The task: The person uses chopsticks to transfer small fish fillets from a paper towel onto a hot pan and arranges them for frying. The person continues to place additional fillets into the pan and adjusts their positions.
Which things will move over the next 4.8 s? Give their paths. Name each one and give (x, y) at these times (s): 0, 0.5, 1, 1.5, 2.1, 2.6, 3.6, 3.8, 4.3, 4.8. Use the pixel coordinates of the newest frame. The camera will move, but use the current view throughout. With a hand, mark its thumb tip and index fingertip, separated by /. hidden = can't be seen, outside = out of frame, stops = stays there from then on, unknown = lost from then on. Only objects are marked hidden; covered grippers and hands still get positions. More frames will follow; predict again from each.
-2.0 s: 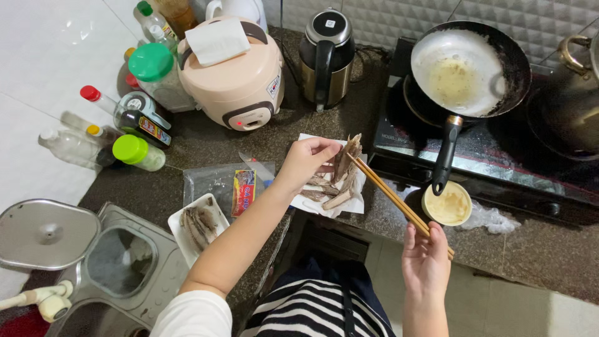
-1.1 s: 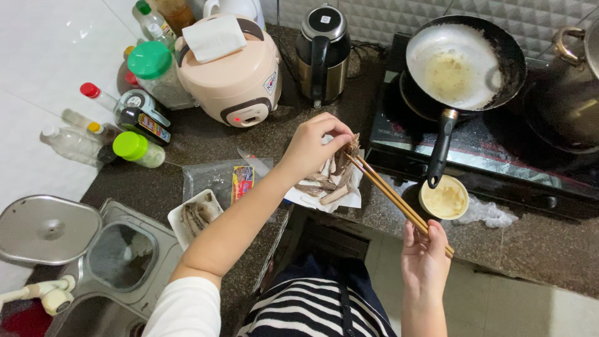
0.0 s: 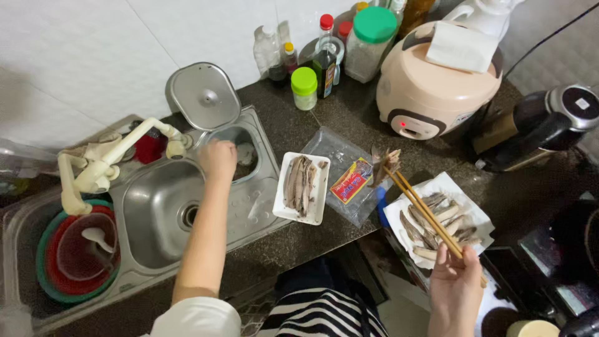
pair of wooden chopsticks: (434, 225) outside outside outside outside outside outside outside outside outside
small fish fillet: (385, 166) outside outside outside outside outside outside outside outside outside
left hand: (233, 150)/(231, 145) (436, 212)/(448, 212) (511, 277)/(496, 287) (504, 291)/(499, 288) (477, 266)/(474, 258) (442, 248)/(439, 241) (403, 236)/(401, 230) (401, 235)/(399, 230) (386, 218)/(385, 213) (335, 210)/(337, 204)
right hand: (468, 248)/(462, 250) outside outside outside outside outside outside outside outside outside

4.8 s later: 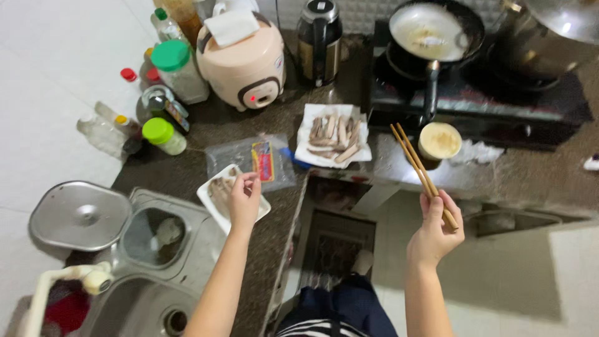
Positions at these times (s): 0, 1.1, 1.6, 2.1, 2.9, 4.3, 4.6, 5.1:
pair of wooden chopsticks: (424, 177) (394, 216) (402, 220) (416, 235) (416, 232) (411, 204) (499, 127) (481, 57)
small fish fillet: (347, 154) (347, 154) (347, 154) (347, 154) (334, 143) (365, 141) (453, 65) (454, 30)
left hand: (257, 181)/(255, 177) (274, 169)/(273, 164) (309, 160)/(312, 157) (337, 154)/(335, 151) (336, 146)/(337, 141) (295, 156)/(298, 147) (279, 146)/(280, 139) (280, 158)/(278, 153)
right hand: (439, 198)/(439, 191) (409, 241)/(410, 232) (414, 248)/(415, 242) (427, 261)/(428, 255) (431, 259)/(433, 251) (436, 231)/(437, 224) (525, 158)/(529, 150) (496, 61)/(495, 59)

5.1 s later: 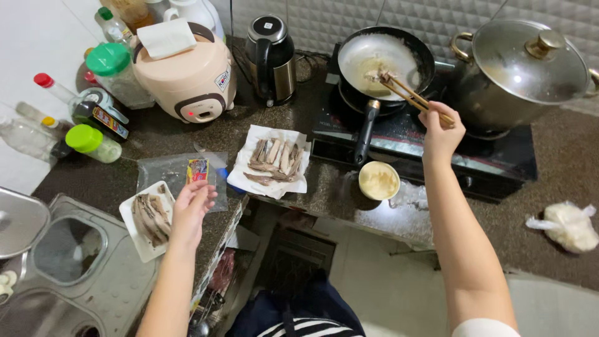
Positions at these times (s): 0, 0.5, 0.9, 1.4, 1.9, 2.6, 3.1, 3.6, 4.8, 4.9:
pair of wooden chopsticks: (418, 100) (412, 97) (418, 93) (406, 90) (411, 87) (419, 85) (412, 102) (410, 95) (372, 156) (357, 173)
small fish fillet: (379, 76) (374, 86) (373, 88) (372, 81) (381, 78) (384, 77) (384, 81) (380, 83) (378, 79) (378, 79)
left hand: (205, 189)/(206, 183) (240, 181)/(238, 173) (242, 183)/(239, 174) (237, 183)/(235, 175) (239, 182)/(237, 175) (236, 178)/(236, 173) (241, 169)/(242, 164) (239, 171)/(240, 166) (254, 166)/(256, 162) (258, 167)/(262, 162)
right hand: (432, 107)/(432, 104) (425, 100)/(425, 95) (432, 95)/(429, 92) (415, 96)/(415, 90) (422, 89)/(421, 87) (427, 94)/(428, 88) (421, 109)/(423, 102) (417, 100)/(419, 93) (385, 178)/(387, 174) (370, 196)/(370, 191)

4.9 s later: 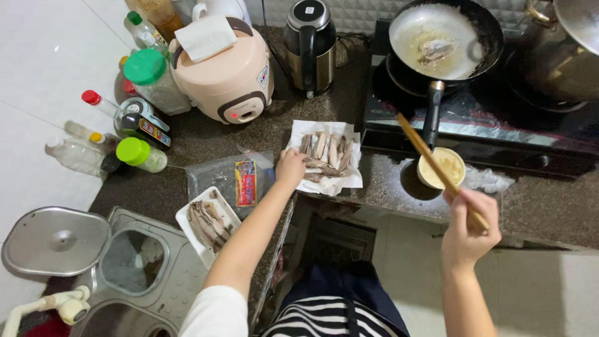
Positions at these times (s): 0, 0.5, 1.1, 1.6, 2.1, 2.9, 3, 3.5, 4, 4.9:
pair of wooden chopsticks: (441, 173) (410, 208) (403, 210) (349, 216) (363, 216) (511, 81) (511, 74) (517, 44) (512, 52) (502, 54)
small fish fillet: (306, 144) (306, 144) (305, 147) (306, 149) (322, 149) (453, 66) (448, 69) (432, 65) stops
left hand: (304, 163)/(307, 158) (312, 168)/(311, 160) (308, 155)/(306, 145) (301, 157)/(302, 145) (323, 160)/(322, 144) (313, 147)/(309, 140) (312, 150)/(307, 144) (314, 152)/(311, 146) stops
right hand: (460, 198)/(460, 193) (425, 228)/(425, 223) (422, 231)/(421, 224) (360, 238)/(359, 232) (373, 240)/(372, 238) (522, 92)/(520, 84) (524, 81)/(522, 72) (540, 37)/(539, 33) (534, 48)/(532, 43) (516, 55)/(515, 50)

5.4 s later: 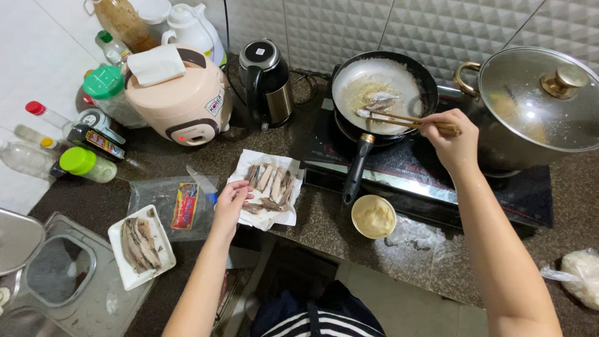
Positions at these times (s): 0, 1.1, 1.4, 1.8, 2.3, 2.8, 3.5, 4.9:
pair of wooden chopsticks: (412, 122) (313, 195) (301, 199) (269, 207) (271, 200) (334, 176) (420, 129) (421, 129)
small fish fillet: (251, 175) (260, 175) (262, 174) (257, 181) (252, 167) (315, 125) (400, 108) (397, 102)
left hand: (245, 189)/(248, 183) (258, 172)/(257, 166) (260, 175)/(256, 171) (251, 176)/(251, 163) (253, 166)/(253, 153) (272, 136)/(272, 124) (258, 139)/(259, 132) (258, 162)/(259, 158)
right hand: (428, 126)/(425, 119) (329, 210)/(328, 205) (314, 214)/(314, 209) (282, 218)/(279, 213) (286, 216)/(283, 211) (346, 199)/(344, 195) (425, 147)/(420, 138) (439, 143)/(438, 140)

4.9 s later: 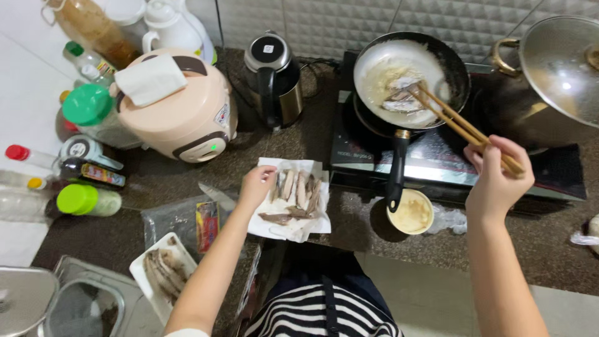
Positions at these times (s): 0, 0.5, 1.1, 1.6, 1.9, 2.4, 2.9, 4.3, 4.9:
pair of wooden chopsticks: (468, 129) (364, 189) (337, 210) (349, 208) (373, 199) (460, 146) (461, 135) (430, 160) (381, 201)
small fish fillet: (279, 184) (279, 184) (276, 176) (291, 168) (316, 156) (408, 102) (400, 116) stops
left hand: (273, 174)/(274, 168) (278, 192)/(272, 188) (279, 185)/(276, 176) (289, 182)/(282, 157) (311, 169)/(302, 139) (305, 152)/(301, 132) (287, 156)/(284, 145) (284, 185)/(284, 182) (290, 192)/(284, 185)
right hand: (491, 144)/(490, 141) (385, 205)/(383, 201) (361, 227)/(358, 222) (381, 226)/(377, 217) (409, 218)/(406, 210) (488, 162)/(485, 159) (486, 136)/(481, 132) (454, 174)/(452, 171) (406, 216)/(403, 211)

